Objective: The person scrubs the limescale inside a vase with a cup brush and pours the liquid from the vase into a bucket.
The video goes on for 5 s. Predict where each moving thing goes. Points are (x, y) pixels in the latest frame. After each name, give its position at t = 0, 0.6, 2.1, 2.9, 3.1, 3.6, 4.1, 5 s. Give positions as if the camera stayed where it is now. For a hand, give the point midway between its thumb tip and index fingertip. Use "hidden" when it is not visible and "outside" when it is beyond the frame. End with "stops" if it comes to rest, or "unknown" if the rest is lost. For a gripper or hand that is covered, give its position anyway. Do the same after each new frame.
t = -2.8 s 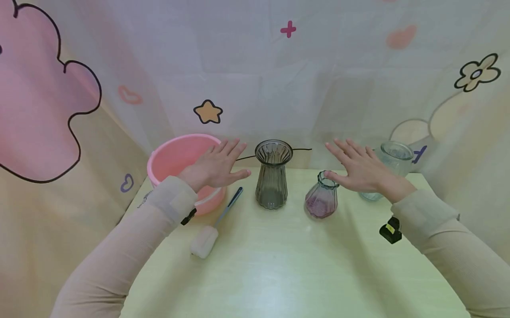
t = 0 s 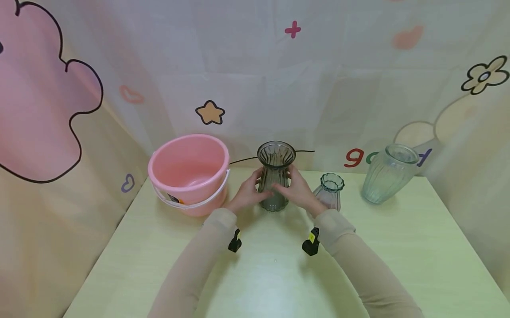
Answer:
smoky gray ribbed glass vase: (275, 178) (276, 181) (290, 218) stops
blue-handled white sponge cup brush: (220, 223) (220, 223) (220, 223) hidden hidden hidden (203, 233) (261, 182)
left hand: (269, 178) (272, 181) (285, 217) (262, 199) (256, 193) (247, 193) (245, 193) (268, 181)
right hand: (277, 171) (279, 173) (294, 209) stops

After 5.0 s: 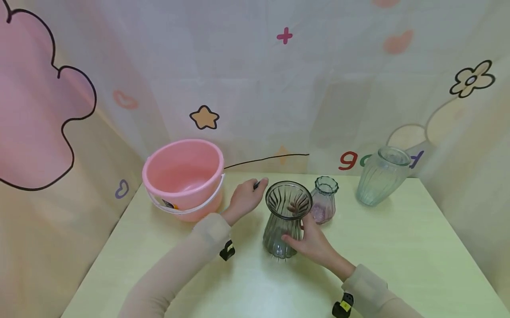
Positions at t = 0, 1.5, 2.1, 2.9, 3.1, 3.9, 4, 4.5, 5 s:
blue-handled white sponge cup brush: (256, 185) (283, 174) (285, 182) (284, 208) (286, 210) (286, 196) (285, 190) (282, 188) (285, 204)
left hand: (263, 185) (278, 126) (287, 141) (291, 177) (293, 178) (286, 157) (285, 151) (281, 148) (283, 165)

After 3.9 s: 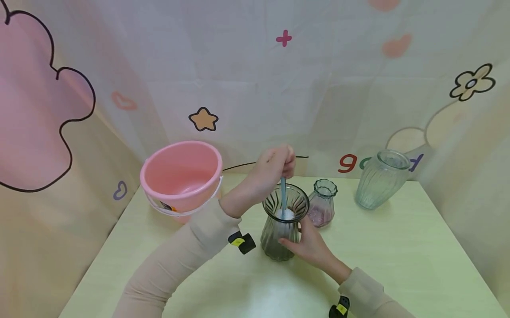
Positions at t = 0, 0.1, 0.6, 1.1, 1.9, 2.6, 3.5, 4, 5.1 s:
blue-handled white sponge cup brush: (284, 200) (282, 193) (280, 191) (283, 207) (285, 215) (281, 195) (283, 216) (283, 216) (276, 196)
left hand: (284, 160) (283, 154) (279, 151) (281, 167) (289, 182) (285, 156) (287, 184) (288, 184) (276, 157)

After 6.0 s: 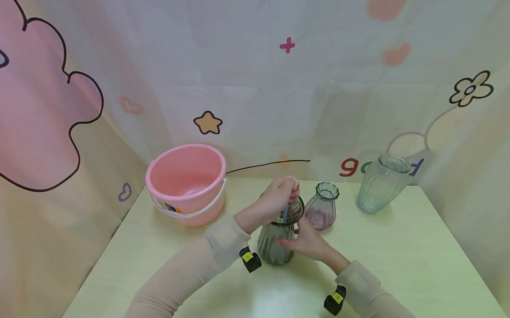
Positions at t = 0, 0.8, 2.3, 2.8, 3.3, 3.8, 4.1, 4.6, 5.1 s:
blue-handled white sponge cup brush: (284, 218) (283, 212) (286, 218) (283, 208) (281, 205) (284, 217) (284, 218) (283, 215) (278, 195)
left hand: (290, 187) (286, 173) (293, 187) (287, 170) (284, 168) (290, 186) (292, 186) (290, 181) (283, 155)

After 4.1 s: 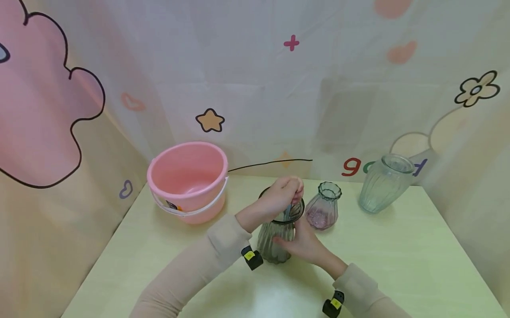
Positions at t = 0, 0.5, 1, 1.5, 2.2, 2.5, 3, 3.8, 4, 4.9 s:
blue-handled white sponge cup brush: (286, 217) (286, 215) (281, 194) (284, 201) (286, 215) (286, 215) (285, 211) (286, 201) (288, 205) (289, 213)
left hand: (294, 186) (293, 181) (286, 154) (288, 160) (291, 181) (289, 182) (288, 174) (290, 160) (290, 166) (292, 179)

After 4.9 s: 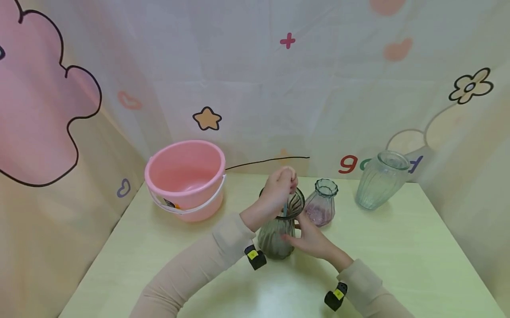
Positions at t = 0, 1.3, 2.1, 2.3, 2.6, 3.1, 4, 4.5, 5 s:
blue-handled white sponge cup brush: (286, 210) (282, 198) (283, 211) (283, 211) (283, 203) (278, 182) (284, 206) (286, 212) (286, 211)
left hand: (289, 176) (283, 157) (287, 178) (287, 177) (284, 164) (281, 140) (287, 170) (291, 179) (291, 177)

